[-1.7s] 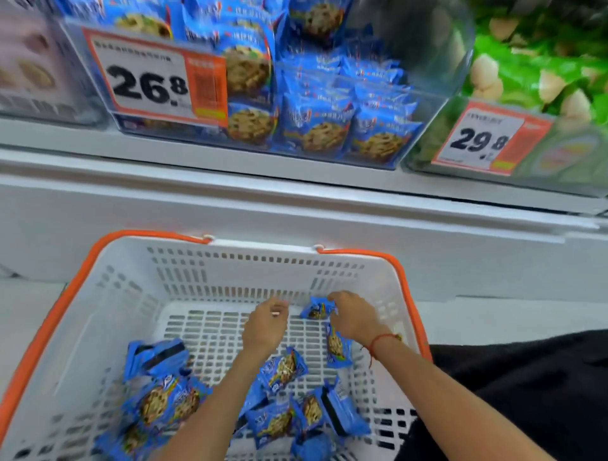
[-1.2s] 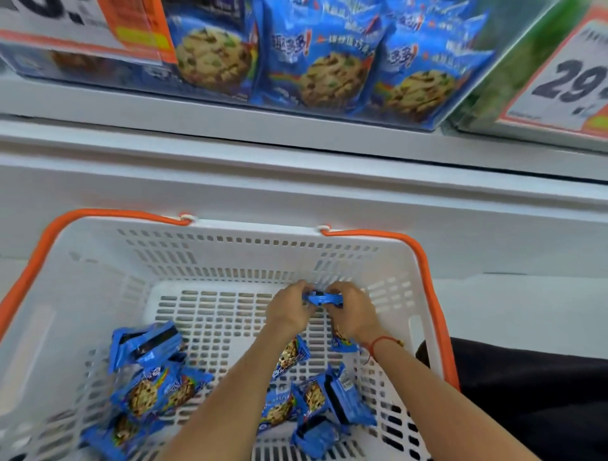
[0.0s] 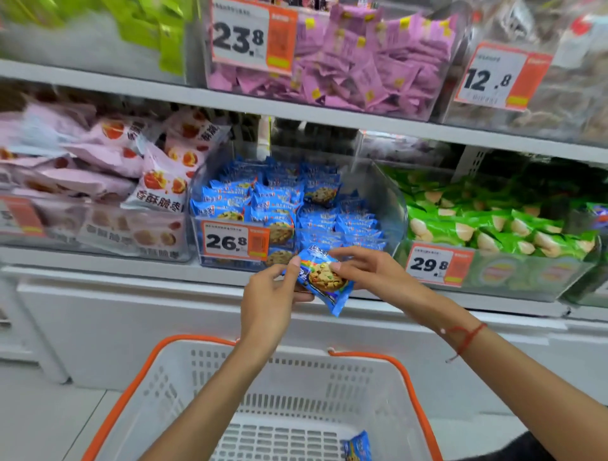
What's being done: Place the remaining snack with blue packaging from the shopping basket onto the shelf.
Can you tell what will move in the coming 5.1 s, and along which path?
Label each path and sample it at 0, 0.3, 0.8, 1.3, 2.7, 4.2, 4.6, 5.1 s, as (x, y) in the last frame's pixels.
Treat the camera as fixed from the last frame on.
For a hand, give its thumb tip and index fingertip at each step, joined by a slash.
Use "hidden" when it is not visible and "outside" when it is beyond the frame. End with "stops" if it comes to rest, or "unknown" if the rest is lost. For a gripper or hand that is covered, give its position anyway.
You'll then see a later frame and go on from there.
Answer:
blue cookie packet: (324, 278) (323, 234) (323, 187) (315, 190) (317, 196) stops
blue cookie packet: outside outside outside outside outside (286, 362) (297, 291) (315, 264)
left hand: (297, 254)/(307, 274) (300, 217)/(312, 236) (269, 201)/(272, 201) (268, 201)/(269, 201) (304, 333)/(305, 338) (268, 350)/(273, 356) (273, 286)/(280, 287) (293, 253)/(297, 251)
right hand: (331, 264)/(324, 256) (327, 237)/(324, 219) (325, 190)/(327, 175) (316, 191)/(313, 176) (343, 365)/(337, 361) (303, 356)/(296, 357) (322, 276)/(312, 276) (313, 262)/(309, 236)

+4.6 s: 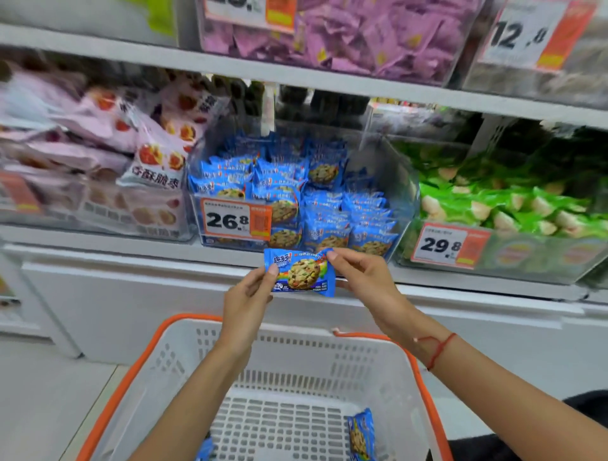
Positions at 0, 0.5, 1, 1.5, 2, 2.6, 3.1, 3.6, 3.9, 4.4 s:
blue cookie packet: (300, 272) (320, 242) (346, 159) (327, 176) stops
blue cookie packet: outside outside outside outside outside outside outside outside outside (280, 454)
left hand: (276, 266)/(284, 268) (296, 232)/(300, 230) (281, 176)/(286, 171) (277, 177)/(282, 180) (278, 178)/(283, 178) (281, 178)/(285, 173) (292, 279)/(296, 273) outside outside (275, 440)/(256, 457)
right hand: (327, 256)/(316, 256) (317, 242)/(313, 214) (342, 164)/(346, 146) (332, 184)/(325, 163) (315, 179)/(320, 165) (333, 181)/(326, 154) (332, 327)/(327, 322) outside/(288, 458) outside (283, 429)/(283, 442)

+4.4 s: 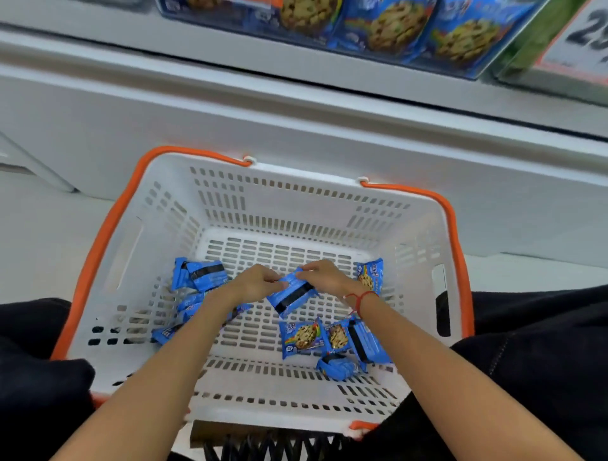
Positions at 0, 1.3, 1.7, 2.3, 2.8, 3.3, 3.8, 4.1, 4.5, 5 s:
blue cookie packet: (292, 294) (340, 9) outside outside outside outside stops
blue cookie packet: (370, 276) (370, 276) (370, 276) (370, 276) (370, 276) (370, 276) (370, 276) (366, 281) (363, 281) (347, 250)
left hand: (287, 281)/(269, 293) outside outside outside outside outside (332, 233)/(339, 227) (344, 273)/(341, 275) (356, 282)/(362, 282) (344, 237)/(343, 238)
right hand: (295, 273)/(295, 282) outside outside outside outside outside (378, 251)/(380, 236) (379, 273)/(374, 260) (367, 275)/(365, 257) (355, 249)/(355, 224)

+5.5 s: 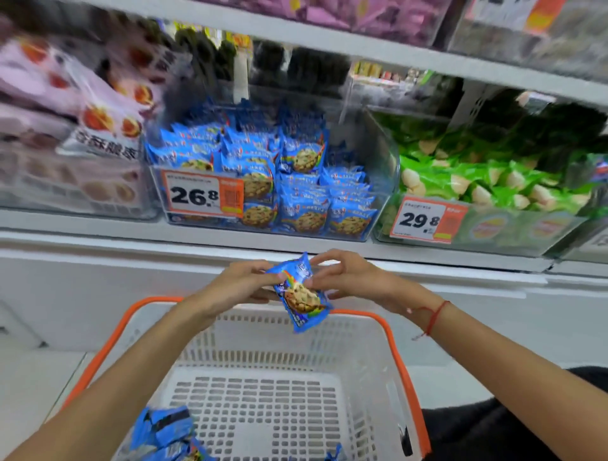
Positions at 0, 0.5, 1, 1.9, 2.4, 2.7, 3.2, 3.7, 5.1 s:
blue cookie packet: (301, 294) (319, 137) (301, 156) (303, 163) (305, 160) (305, 160) (305, 160) (305, 160) hidden
blue cookie packet: outside outside outside outside outside outside outside (276, 454) (300, 160)
left hand: (287, 274)/(289, 278) (251, 165)/(254, 152) (243, 165)/(253, 158) (245, 166)/(254, 155) (259, 220)/(259, 206) (275, 339)/(282, 330) outside (263, 454)/(259, 445) (252, 158)/(255, 155)
right hand: (303, 285)/(305, 267) (322, 148)/(329, 119) (299, 160)/(297, 141) (301, 162)/(299, 143) (317, 256)/(312, 239) (325, 357)/(317, 353) outside/(278, 445) (285, 444)/(283, 431) (298, 163)/(295, 145)

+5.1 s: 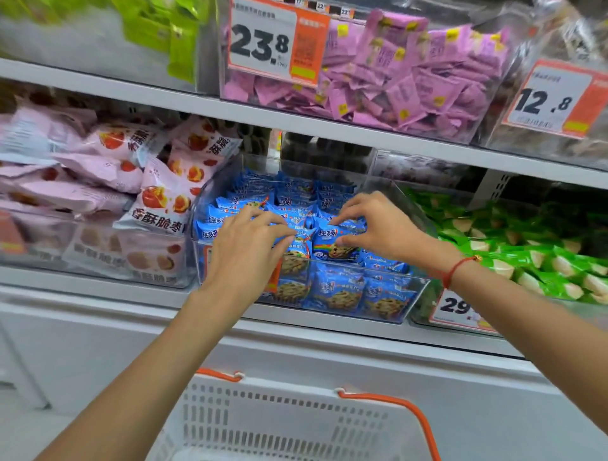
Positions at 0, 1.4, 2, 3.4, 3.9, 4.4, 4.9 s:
blue cookie packet: outside outside outside (345, 320) (346, 244) (340, 244) (339, 246)
left hand: (291, 237)/(292, 233) (309, 381)/(309, 391) outside (336, 311)/(344, 316) (333, 231)/(334, 217) (326, 236)/(331, 225) (320, 256)/(323, 240)
right hand: (334, 241)/(330, 223) (349, 411)/(337, 407) outside (346, 318)/(342, 298) (343, 250)/(347, 231) (339, 247)/(339, 227) (373, 269)/(370, 248)

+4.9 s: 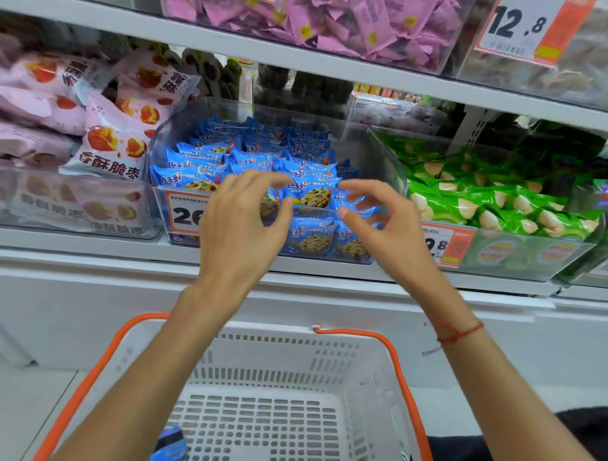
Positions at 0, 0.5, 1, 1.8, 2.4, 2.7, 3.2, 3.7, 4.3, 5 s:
blue cookie packet: outside outside outside (307, 351) (336, 177) (320, 184) (312, 192) (305, 211) (309, 202) hidden
left hand: (286, 196)/(288, 181) (282, 413)/(287, 413) outside (296, 353)/(300, 350) (302, 192)/(287, 164) (296, 173)/(305, 150) (288, 177)/(300, 171) (268, 205)/(287, 196) (268, 366)/(282, 359) outside
right hand: (340, 209)/(338, 187) (324, 436)/(319, 429) outside (304, 322)/(305, 320) (345, 189)/(350, 168) (330, 192)/(326, 175) (320, 191)/(310, 176) (325, 208)/(315, 191) (314, 385)/(307, 370) outside

